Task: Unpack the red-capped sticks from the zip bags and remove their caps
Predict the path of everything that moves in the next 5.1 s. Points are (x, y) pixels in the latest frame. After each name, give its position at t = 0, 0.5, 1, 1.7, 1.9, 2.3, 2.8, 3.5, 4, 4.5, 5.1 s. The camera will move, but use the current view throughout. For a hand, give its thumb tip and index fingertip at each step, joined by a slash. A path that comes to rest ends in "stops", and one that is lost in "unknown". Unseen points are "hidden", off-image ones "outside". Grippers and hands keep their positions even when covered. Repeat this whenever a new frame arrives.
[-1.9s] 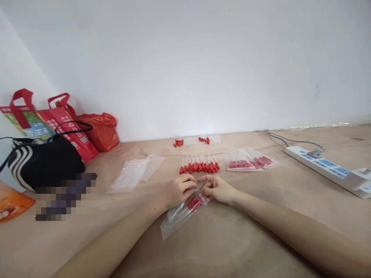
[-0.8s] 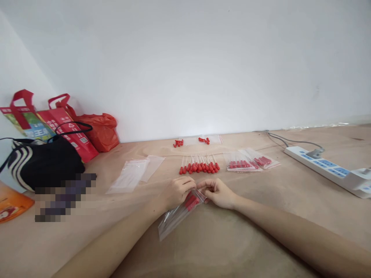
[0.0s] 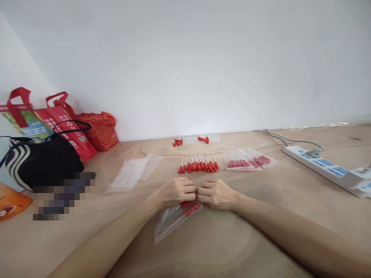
clear zip bag: (177, 217) (173, 216) (176, 214) (187, 200) (198, 189) (195, 177) (199, 189) stops
left hand: (194, 195)/(190, 199) (191, 193)/(192, 200) (193, 197)/(190, 206) (189, 186)/(194, 191) (184, 173)/(184, 173) (178, 182)/(178, 185) (187, 199)/(186, 187) (188, 191)/(189, 188) (191, 199)/(186, 190) (192, 201)/(188, 191) (190, 194)/(187, 189)
right hand: (199, 198)/(200, 201) (198, 201)/(196, 204) (201, 199)/(200, 203) (210, 184)/(203, 177) (205, 203)/(195, 179) (212, 187)/(203, 173) (219, 185)/(210, 185) (213, 205)/(209, 191) (211, 201)/(207, 191) stops

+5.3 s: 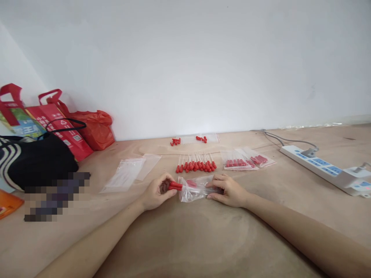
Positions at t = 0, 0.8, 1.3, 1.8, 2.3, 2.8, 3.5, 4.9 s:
bunch of red-capped sticks: (181, 187) (153, 194) (165, 169) (173, 165) stops
bunch of red-capped sticks: (197, 184) (197, 184) (197, 184) (197, 184) (197, 184) (197, 184) (197, 184) (156, 174)
left hand: (176, 191)/(173, 186) (152, 197)/(150, 198) (174, 170)/(166, 177) (179, 160)/(173, 168) (180, 170)/(176, 168) (176, 174)/(178, 165) (184, 194)/(184, 197) (153, 178)/(152, 171)
right hand: (209, 198)/(206, 189) (209, 197)/(206, 189) (209, 197)/(206, 188) (209, 197)/(206, 189) (209, 197)/(207, 189) (209, 197)/(206, 189) (209, 190)/(208, 192) (209, 195)/(205, 190)

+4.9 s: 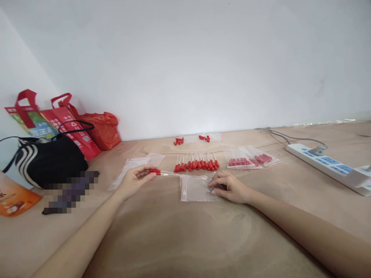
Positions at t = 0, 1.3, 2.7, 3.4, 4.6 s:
clear zip bag: (198, 188) (198, 189) (144, 176) (131, 173) (129, 176)
clear zip bag: (240, 160) (240, 160) (240, 160) (240, 161) (195, 200)
bunch of red-capped sticks: (159, 172) (183, 164) (183, 165) (183, 165) hidden
left hand: (157, 176)/(156, 169) (189, 173)/(187, 156) (144, 175)/(144, 170) (146, 175)/(145, 166) (194, 200)/(198, 182)
right hand: (212, 193)/(208, 188) (211, 193)/(208, 188) (214, 184)/(207, 179) (229, 167)/(229, 161) (203, 182)/(201, 186)

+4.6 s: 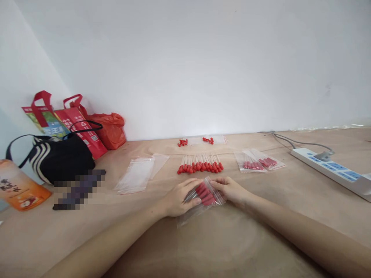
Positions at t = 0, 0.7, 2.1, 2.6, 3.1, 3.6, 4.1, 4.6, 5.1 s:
clear zip bag: (201, 201) (192, 208) (192, 209) (193, 207) (191, 206) (190, 210) (195, 199) stops
left hand: (199, 201)/(203, 183) (208, 191)/(212, 193) (206, 190)/(209, 195) (203, 189)/(206, 194) (203, 189)/(206, 193) (204, 194)/(200, 198) (195, 207)/(198, 186) (193, 210)/(198, 189) (193, 209)/(198, 190)
right hand: (207, 184)/(205, 187) (210, 197)/(209, 181) (215, 199)/(208, 186) (215, 199)/(210, 197) (213, 195)/(211, 199) (211, 199)/(214, 202) (217, 201)/(212, 203) (208, 203)/(203, 196) (209, 212)/(206, 197)

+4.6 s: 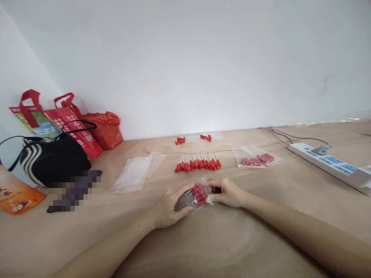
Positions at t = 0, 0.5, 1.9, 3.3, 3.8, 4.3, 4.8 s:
bunch of red-capped sticks: (198, 200) (198, 201) (231, 151) (223, 161) stops
bunch of red-capped sticks: (193, 191) (193, 191) (193, 191) (193, 191) (193, 191) (198, 198) (209, 199)
left hand: (191, 208)/(195, 187) (191, 208)/(195, 188) (188, 207)/(194, 189) (189, 208)/(193, 189) (189, 212)/(194, 190) (190, 220)/(195, 191) (190, 221)/(196, 192)
right hand: (206, 201)/(200, 194) (207, 209)/(204, 195) (236, 152)/(238, 152) (224, 161)/(223, 161) (204, 196)/(204, 192) (205, 208)/(204, 194) (217, 206)/(215, 197)

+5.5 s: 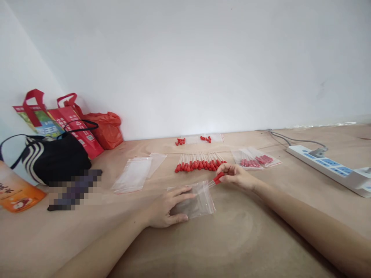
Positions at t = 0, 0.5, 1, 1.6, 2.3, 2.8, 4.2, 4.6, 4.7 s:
clear zip bag: (192, 202) (193, 198) (190, 201) (186, 206) (181, 197) hidden (134, 174) stops
clear zip bag: (262, 158) (262, 158) (262, 158) (262, 158) (263, 159) (260, 157) (190, 197) stops
bunch of red-capped sticks: (214, 181) (228, 150) (215, 157) (215, 160) stops
left hand: (187, 220)/(197, 197) (189, 211)/(196, 203) (186, 196)/(183, 186) (179, 188)/(175, 191) (178, 186)/(174, 189) unknown
right hand: (220, 181)/(219, 175) (234, 150)/(235, 148) (211, 158)/(212, 157) (212, 158)/(213, 161) (244, 155)/(249, 151) (256, 152)/(254, 150) (213, 201)/(211, 197) (210, 203)/(208, 203) (209, 203)/(208, 203)

